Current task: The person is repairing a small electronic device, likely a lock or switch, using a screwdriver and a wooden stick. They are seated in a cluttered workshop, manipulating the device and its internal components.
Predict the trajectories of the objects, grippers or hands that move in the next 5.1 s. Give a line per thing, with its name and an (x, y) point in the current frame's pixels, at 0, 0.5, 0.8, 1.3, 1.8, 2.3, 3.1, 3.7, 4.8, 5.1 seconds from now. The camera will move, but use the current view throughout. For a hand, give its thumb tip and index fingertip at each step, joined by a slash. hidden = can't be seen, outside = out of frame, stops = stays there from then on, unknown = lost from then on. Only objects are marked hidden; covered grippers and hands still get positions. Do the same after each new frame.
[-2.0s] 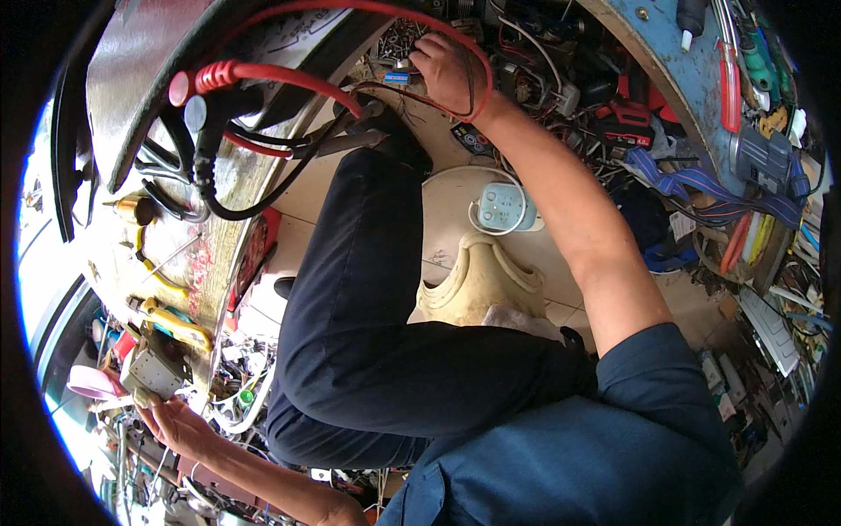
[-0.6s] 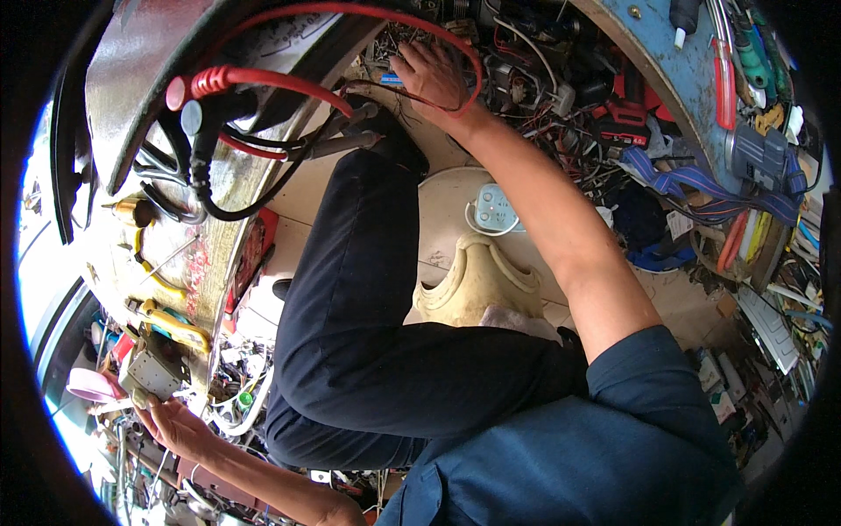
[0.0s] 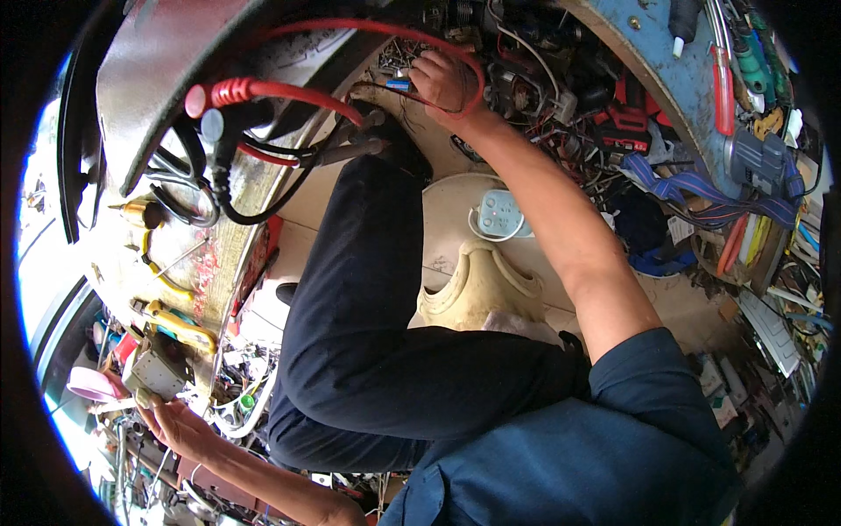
gray metal lock body: (156, 375) (167, 365) (163, 353) (165, 348) (178, 346) (156, 360) (144, 361) (139, 366) (165, 344) (164, 344)
small thin metal pin: hidden (453, 108) (502, 145) (710, 57) hidden hidden (148, 389) (147, 408) hidden hidden
left hand: (151, 403)/(135, 392) (160, 387)/(147, 377) (158, 384)/(147, 369) (159, 378)/(145, 363) (177, 372)/(157, 356) (161, 368)/(142, 355) (157, 372)/(138, 356) (156, 374)/(137, 362) (161, 364)/(145, 346) (162, 368)/(145, 350)
right hand: (412, 91)/(407, 78) (466, 164)/(459, 146) (512, 198)/(513, 171) (697, 92)/(697, 86) (688, 22)/(694, 31) (703, 15)/(705, 8) (153, 392)/(146, 390) (142, 403)/(135, 411) (691, 84)/(700, 70) (676, 31)/(683, 18)

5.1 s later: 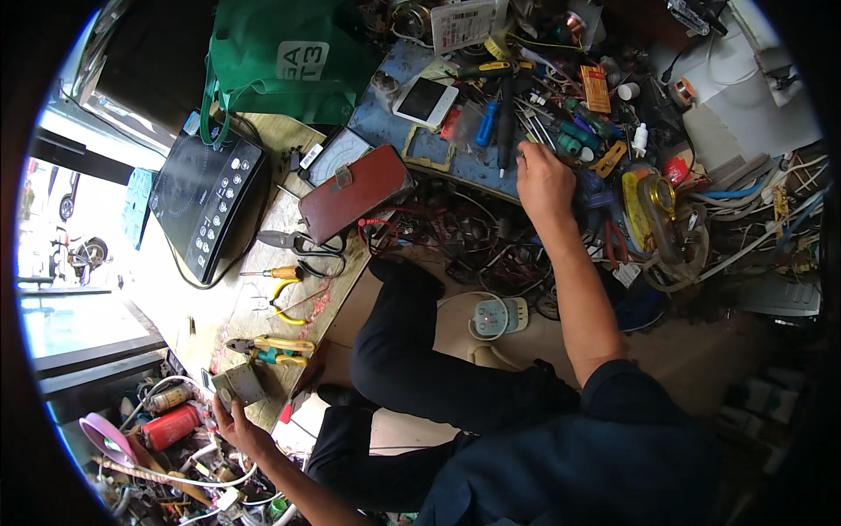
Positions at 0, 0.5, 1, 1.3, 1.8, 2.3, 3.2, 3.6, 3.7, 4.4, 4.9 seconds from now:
blue-handled screwdriver: (488, 125) (488, 125) (509, 114) (510, 112) (519, 114) (529, 117) stops
black electric screwdriver: (505, 128) (505, 128) (520, 97) (521, 94) (522, 115) (523, 138) stops
clear plastic bag: (468, 126) (470, 120) (476, 117) (480, 115) (487, 112) (479, 123) (492, 130) stops
right hand: (519, 158)/(520, 149) (466, 146)/(472, 138) (507, 137)/(512, 133) (500, 138)/(504, 133) (476, 137)/(476, 135) (472, 155)/(470, 142) (581, 124)/(575, 101) (609, 118)/(600, 95) (611, 118)/(602, 99) (575, 108)/(570, 107) (569, 106)/(565, 105)

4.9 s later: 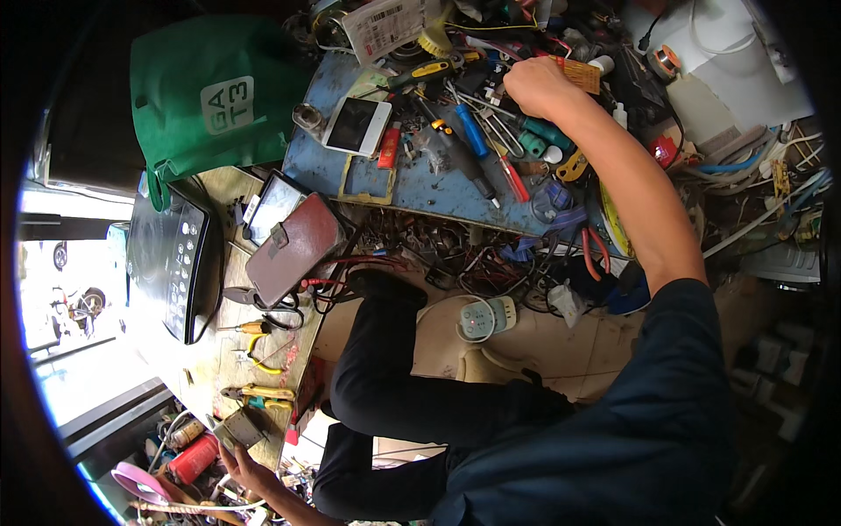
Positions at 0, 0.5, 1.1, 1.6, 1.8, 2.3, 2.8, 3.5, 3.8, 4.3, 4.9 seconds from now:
orange packet: (578, 75) (578, 75) (578, 75) (578, 75) (578, 75) (578, 75) (578, 75) (573, 81) (587, 90) (607, 104) (599, 95)
red-handled screwdriver: (515, 179) (515, 179) (515, 179) (515, 179) (507, 183) (492, 190) stops
dark teal screwdriver: (547, 133) (547, 133) (547, 133) (531, 122) (513, 126) (500, 134) stops
stubby teal-handled tool: (532, 143) (532, 143) (532, 143) (532, 143) (518, 150) (498, 159) stops
purple-handled tool: (549, 120) (549, 120) (549, 120) (549, 120) (549, 120) (549, 120) (537, 122) (511, 116) (511, 116) hidden hidden
long reddish-brown strip: (494, 47) (494, 47) (494, 47) (494, 47) (494, 47) (494, 47) (494, 47) (494, 47) (494, 47) (446, 99) (450, 98)
red flared plastic handle: (542, 57) (542, 57) (542, 57) (542, 57) (542, 57) (542, 57) (542, 57) (542, 57) (543, 63) (502, 63) (502, 63)
right hand: (531, 94)/(526, 92) (558, 67)/(554, 65) (537, 109)/(541, 106) (547, 133)/(537, 114) (528, 135)/(519, 116) (571, 104)/(556, 97) (559, 125)/(541, 112) (560, 110)/(557, 54) (559, 114)/(546, 71) (513, 121)/(495, 103) (587, 110)/(585, 72)

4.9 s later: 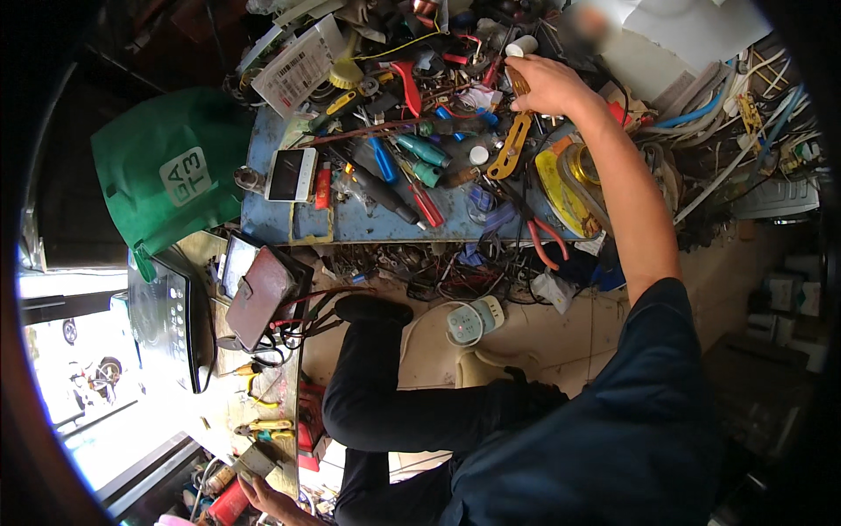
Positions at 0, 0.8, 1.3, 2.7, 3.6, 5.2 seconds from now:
orange packet: (519, 80) (422, 96) stops
small white glue bottle: (548, 101) (548, 101) (548, 101) (526, 124) stops
right hand: (517, 97)/(508, 59) (505, 118)/(491, 88) (513, 85)/(498, 67) (493, 86)/(498, 63) (437, 149)/(439, 109) (462, 97)/(447, 88)

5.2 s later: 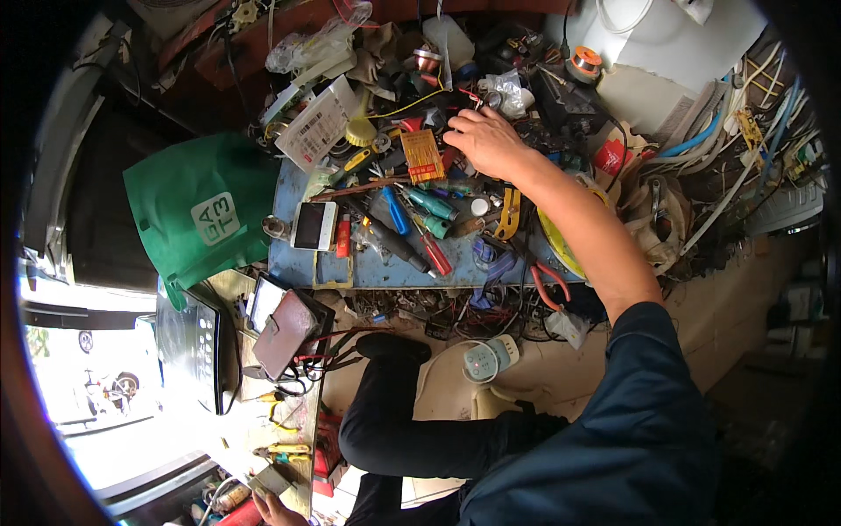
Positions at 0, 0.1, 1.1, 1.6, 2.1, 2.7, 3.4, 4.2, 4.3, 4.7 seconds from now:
thin stick probe: hidden hidden hidden hidden hidden (271, 444) (267, 471) (263, 495) stops
left hand: (267, 496)/(263, 485) (267, 497)/(263, 485) (267, 493)/(256, 482) (275, 494)/(259, 483) (276, 492)/(260, 482) (278, 485)/(265, 478) (275, 482)/(262, 475) stops
right hand: (468, 149)/(454, 141) (469, 148)/(457, 140) (501, 166)/(477, 156) (760, 432)/(766, 402) unknown

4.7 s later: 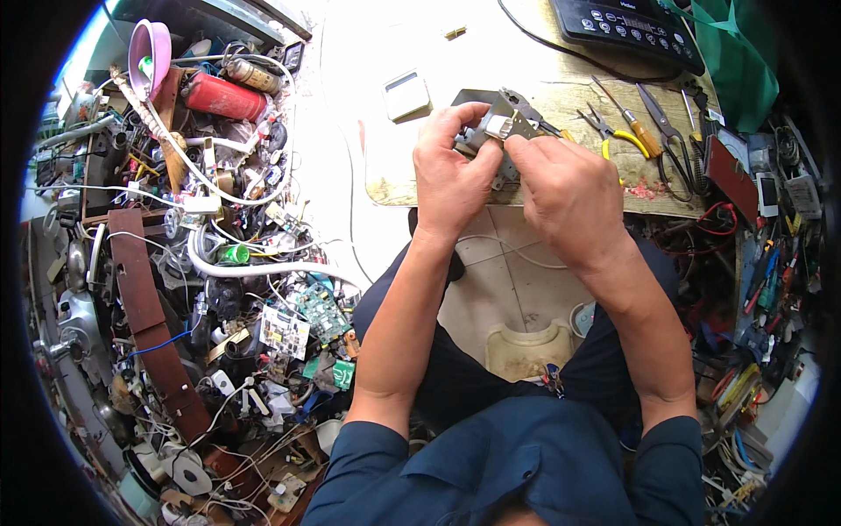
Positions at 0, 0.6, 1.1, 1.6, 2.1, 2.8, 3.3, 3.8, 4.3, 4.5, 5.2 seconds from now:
gray metal lock body: (495, 131) (499, 126) (492, 119) (493, 115) (496, 115) (508, 121) stops
thin stick probe: (503, 139) (498, 138) hidden hidden hidden hidden (513, 145) (506, 149) (518, 138) stops
left hand: (491, 141)/(484, 114) (493, 140)/(490, 112) (500, 137)/(492, 111) (506, 133)/(497, 107) (507, 131)/(496, 106) (521, 137)/(515, 114) (515, 140)/(512, 110) stops
right hand: (526, 163)/(519, 157) (529, 164)/(524, 159) (524, 159)/(526, 157) (521, 153)/(523, 155) (515, 147)/(519, 148) (536, 157)/(531, 149) (564, 167)/(562, 171) (554, 182)/(553, 184) (569, 147)/(558, 140) (567, 127)/(552, 121) (570, 148)/(556, 136)

